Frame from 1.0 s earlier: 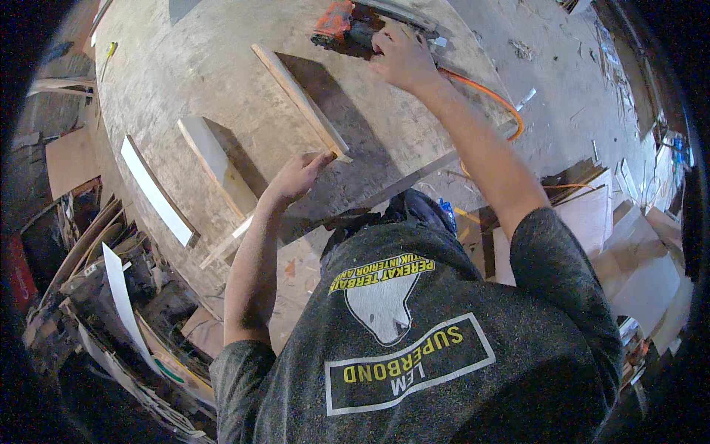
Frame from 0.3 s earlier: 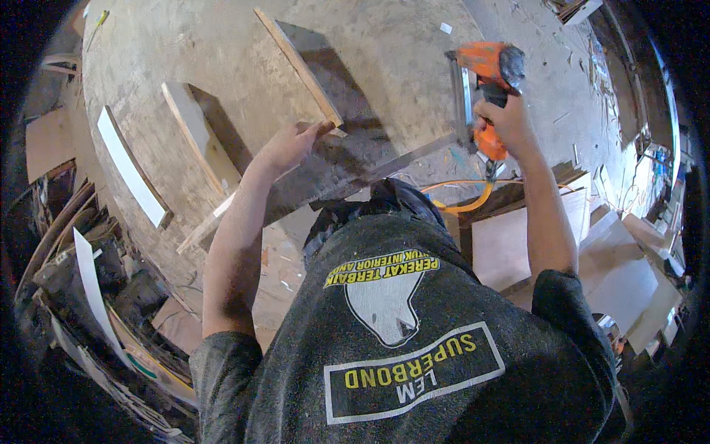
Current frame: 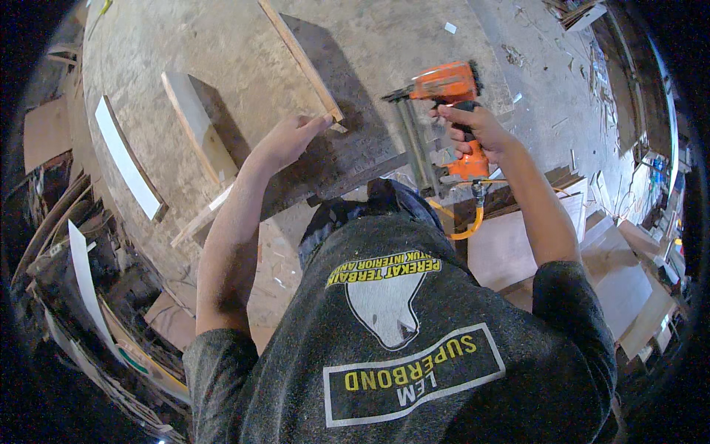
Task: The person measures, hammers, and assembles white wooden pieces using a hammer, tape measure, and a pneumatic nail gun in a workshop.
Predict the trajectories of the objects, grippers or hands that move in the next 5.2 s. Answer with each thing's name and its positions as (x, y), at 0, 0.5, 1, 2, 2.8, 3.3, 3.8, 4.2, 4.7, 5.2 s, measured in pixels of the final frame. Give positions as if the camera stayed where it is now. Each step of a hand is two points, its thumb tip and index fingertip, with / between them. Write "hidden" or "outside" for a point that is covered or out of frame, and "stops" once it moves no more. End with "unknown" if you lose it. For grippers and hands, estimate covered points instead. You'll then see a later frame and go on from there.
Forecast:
orange pneumatic nail gun: (449, 114) (413, 117) (412, 115) (392, 43) (392, 43) (389, 37) (433, 51) (424, 100) (413, 110) (411, 109)
right hand: (442, 106)/(439, 117) (409, 106)/(399, 123) (406, 107)/(398, 123) (357, 119)/(346, 101) (351, 125)/(348, 112) (385, 60)/(399, 40) (421, 72)/(435, 50) (406, 90)/(408, 111) (396, 99)/(395, 120) (394, 99)/(394, 121)

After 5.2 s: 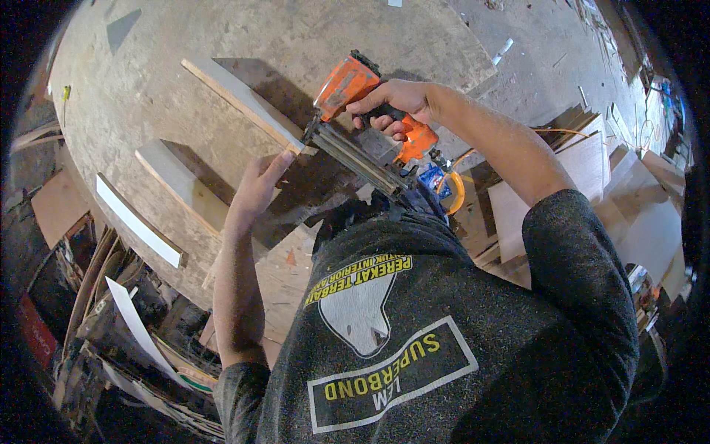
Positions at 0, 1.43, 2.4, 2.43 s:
orange pneumatic nail gun: (368, 115) (371, 114) (377, 18) (377, 18)
left hand: (288, 153)/(296, 165) (287, 153)/(296, 169) (294, 165)/(295, 174) (294, 166)/(295, 173)
right hand: (349, 108)/(358, 129) (349, 106)/(358, 128) (319, 119)/(311, 96) (316, 128)/(308, 105)

